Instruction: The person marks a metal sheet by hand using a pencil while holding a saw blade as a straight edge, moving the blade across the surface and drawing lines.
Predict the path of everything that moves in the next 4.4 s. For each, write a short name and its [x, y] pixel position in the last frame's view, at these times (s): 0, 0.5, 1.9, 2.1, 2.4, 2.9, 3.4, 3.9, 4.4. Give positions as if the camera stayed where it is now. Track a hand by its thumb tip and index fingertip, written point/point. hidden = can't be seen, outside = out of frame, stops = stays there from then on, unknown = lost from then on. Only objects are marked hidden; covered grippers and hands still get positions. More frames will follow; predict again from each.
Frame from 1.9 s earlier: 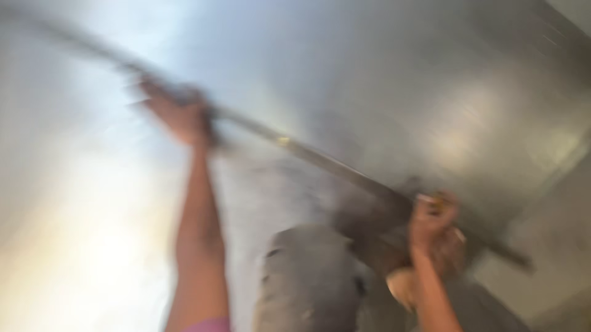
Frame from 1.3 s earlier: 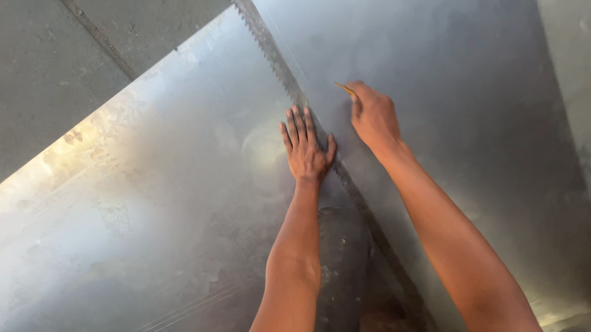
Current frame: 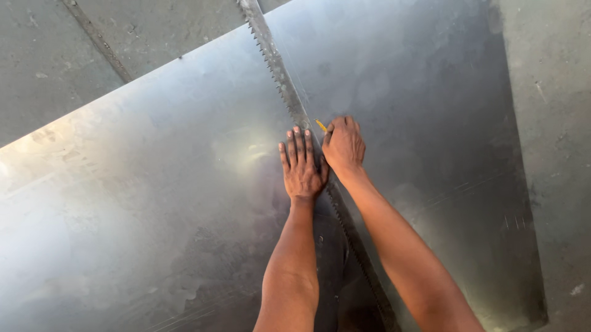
long toothed saw blade: [331, 189] [327, 184] hidden [336, 236] [338, 239] [342, 242] [335, 232] [336, 210] [326, 202]
short yellow pencil: [322, 126] [270, 22] hidden outside outside outside outside [414, 229] [380, 316]
right hand: [327, 131]/[332, 127] [275, 28]/[275, 23] outside [375, 331]/[392, 329] [373, 324]/[387, 326] [375, 326]/[389, 328] [377, 330]/outside [414, 232]/[413, 223] [377, 306]/[396, 307]

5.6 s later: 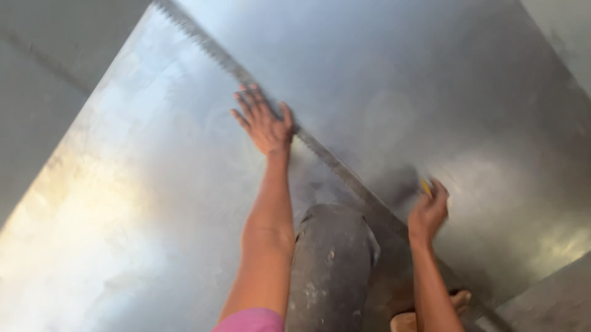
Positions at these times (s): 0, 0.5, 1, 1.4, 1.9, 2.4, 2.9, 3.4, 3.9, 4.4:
long toothed saw blade: [309, 141] [304, 133] [309, 137] [321, 146] [331, 159] [340, 171] [236, 205] [259, 222] [266, 248] [244, 214]
short yellow pencil: [427, 189] outside hidden hidden hidden [427, 253] [393, 278] [356, 304] [338, 318] [363, 315]
left hand: [282, 104]/[250, 85] [294, 111]/[265, 91] [294, 111]/[273, 92] [289, 106]/[265, 86] unknown
right hand: [421, 189]/[428, 178] [222, 1]/outside [249, 52]/[241, 43] [430, 222]/[417, 207] [448, 268]/[432, 245] [434, 269]/[441, 260] [346, 287]/[354, 283] [354, 312]/[368, 305] [336, 322]/[338, 321] [358, 313]/[376, 316]

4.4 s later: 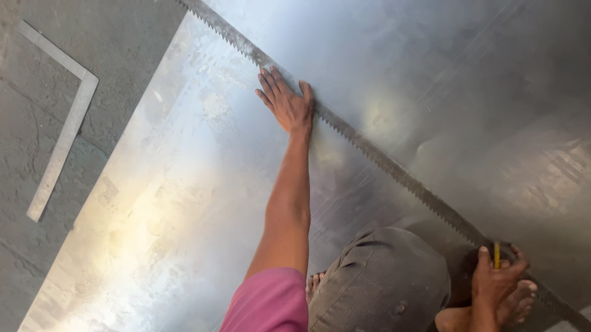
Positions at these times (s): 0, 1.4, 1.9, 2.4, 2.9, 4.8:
long toothed saw blade: [344, 128] [366, 159] [332, 126] [315, 108] [324, 113] [375, 167]
short yellow pencil: [497, 255] [481, 266] [441, 120] [216, 0] hidden [490, 267]
left hand: [302, 81]/[268, 65] [285, 83]/[261, 72] [298, 87]/[268, 72] [302, 90]/[277, 75] [304, 92]/[283, 76] [284, 80]/[260, 74]
right hand: [489, 253]/[516, 256] [475, 262]/[498, 260] [441, 129]/[441, 122] [224, 2]/outside [400, 158]/[376, 135] [485, 272]/[511, 266]

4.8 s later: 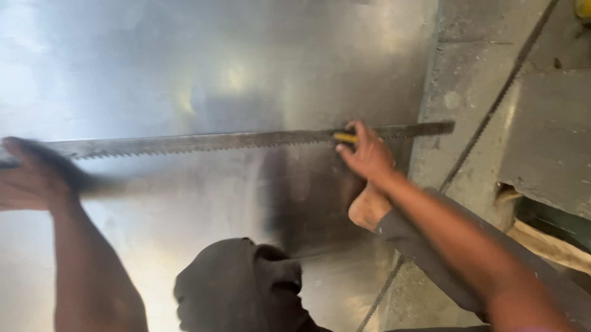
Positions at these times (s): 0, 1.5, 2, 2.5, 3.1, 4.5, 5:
long toothed saw blade: [189, 144] [136, 146] [178, 154] [187, 158] [105, 146] [134, 143] [168, 150]
short yellow pencil: [345, 138] [352, 135] [344, 142] [359, 149] [17, 64] hidden hidden
right hand: [345, 146]/[356, 125] [339, 145]/[352, 133] [331, 148]/[346, 133] [346, 157]/[361, 140] [40, 68]/[32, 61] [192, 133]/[172, 126] [439, 130]/[439, 120]

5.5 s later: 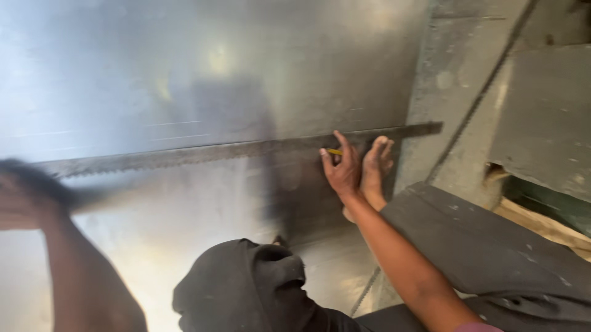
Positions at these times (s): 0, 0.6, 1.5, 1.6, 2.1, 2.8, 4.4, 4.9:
long toothed saw blade: [180, 157] [175, 155] [164, 153] [166, 152] [115, 164] [59, 173] [170, 147] [175, 151]
short yellow pencil: [334, 151] [335, 150] [339, 148] [339, 147] [296, 91] outside hidden hidden
left hand: outside/[7, 181] outside outside outside [14, 165]/outside [13, 162]/outside outside unknown
right hand: [323, 150]/[338, 131] [323, 146]/[338, 128] [329, 143]/[341, 126] [333, 144]/[346, 129] [294, 97]/[291, 85] outside [408, 125]/[375, 117] [396, 130]/[378, 120]

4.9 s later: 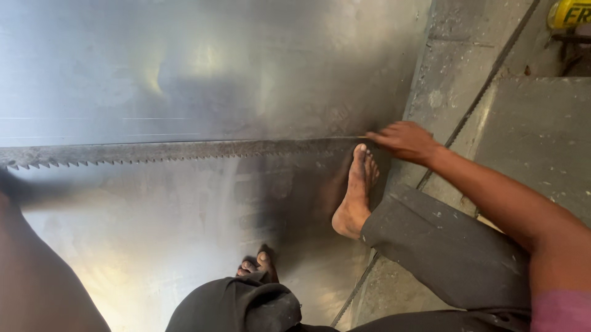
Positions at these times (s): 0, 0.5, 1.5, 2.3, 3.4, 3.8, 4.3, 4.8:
long toothed saw blade: [156, 151] [163, 156] [148, 158] [66, 148] [57, 147] [60, 146] [58, 150] [54, 150]
short yellow pencil: hidden [325, 154] [330, 160] outside hidden hidden outside hidden
right hand: [387, 145]/[369, 133] [319, 156]/[332, 136] [319, 157]/[331, 142] outside outside [218, 125]/[188, 114] outside [65, 122]/[34, 114]

